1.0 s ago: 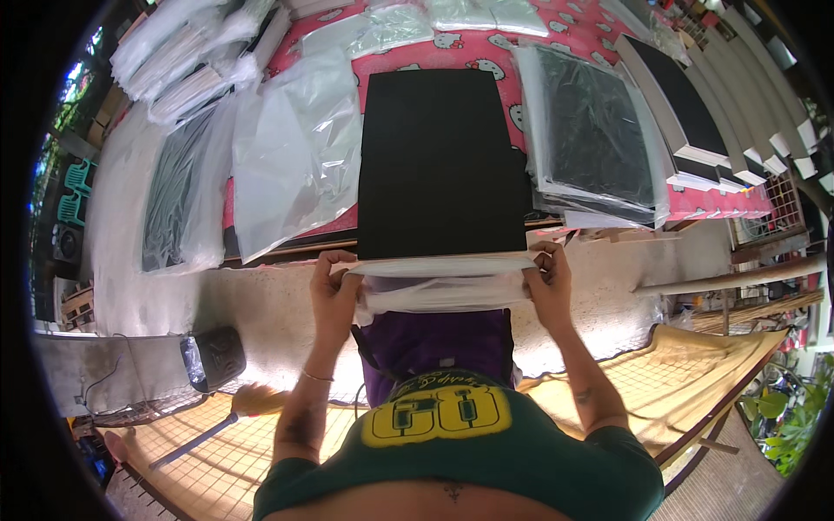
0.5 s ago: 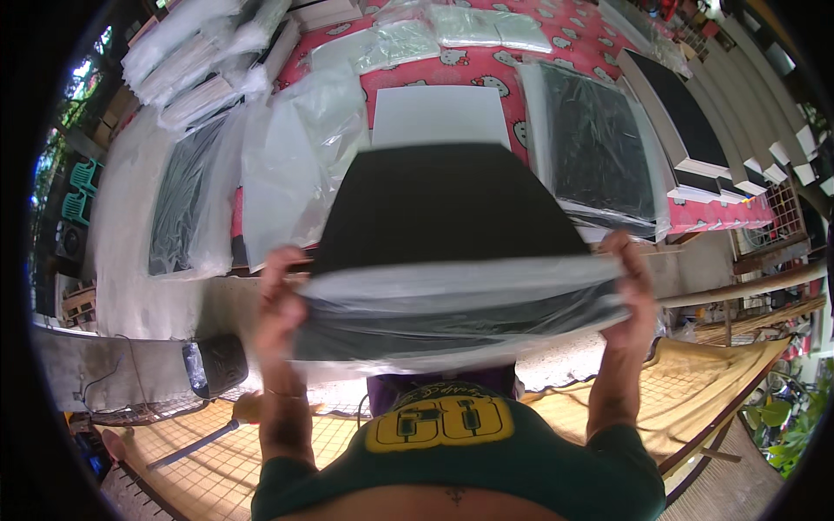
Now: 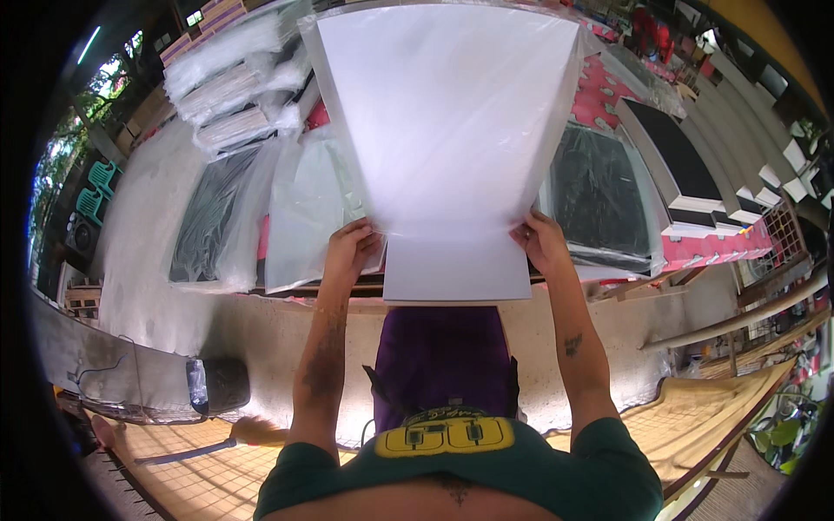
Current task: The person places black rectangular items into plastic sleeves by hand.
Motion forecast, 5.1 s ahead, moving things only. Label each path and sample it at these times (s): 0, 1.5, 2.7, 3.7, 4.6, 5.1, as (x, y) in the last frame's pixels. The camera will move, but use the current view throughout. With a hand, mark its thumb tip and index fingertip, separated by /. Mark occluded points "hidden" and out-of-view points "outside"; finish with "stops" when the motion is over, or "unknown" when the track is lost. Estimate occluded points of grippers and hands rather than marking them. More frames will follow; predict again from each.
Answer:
black board with white reverse side: (447, 120) (585, 186) stops
clear plastic sleeve: (447, 128) (586, 190) stops
clear plastic sleeve: hidden (332, 190) (327, 208) (423, 179) (428, 221) (462, 255)
left hand: (364, 214)/(370, 209) (326, 204)/(324, 208) (317, 148)/(309, 154) (321, 178)/(316, 168) (296, 147)/(320, 135) (337, 174)/(370, 172)
right hand: (528, 208)/(519, 203) (344, 269)/(339, 248) (437, 159)/(427, 159) (522, 188)/(546, 189) (567, 242)/(545, 257) (547, 242)/(526, 223)

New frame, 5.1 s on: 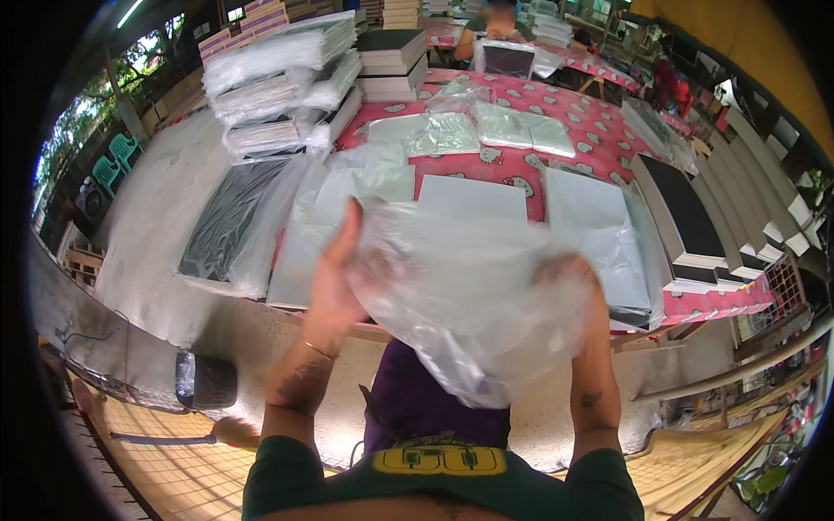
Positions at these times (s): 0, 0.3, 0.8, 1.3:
clear plastic sleeve: (467, 297) (425, 277) (487, 320) (420, 374)
left hand: (359, 208)/(389, 210) (343, 210)/(381, 212) (402, 357)/(413, 358) (349, 338)/(354, 328)
right hand: (547, 290)/(529, 271) (542, 313)/(521, 296) (580, 276)/(553, 272) (503, 403)/(495, 381)

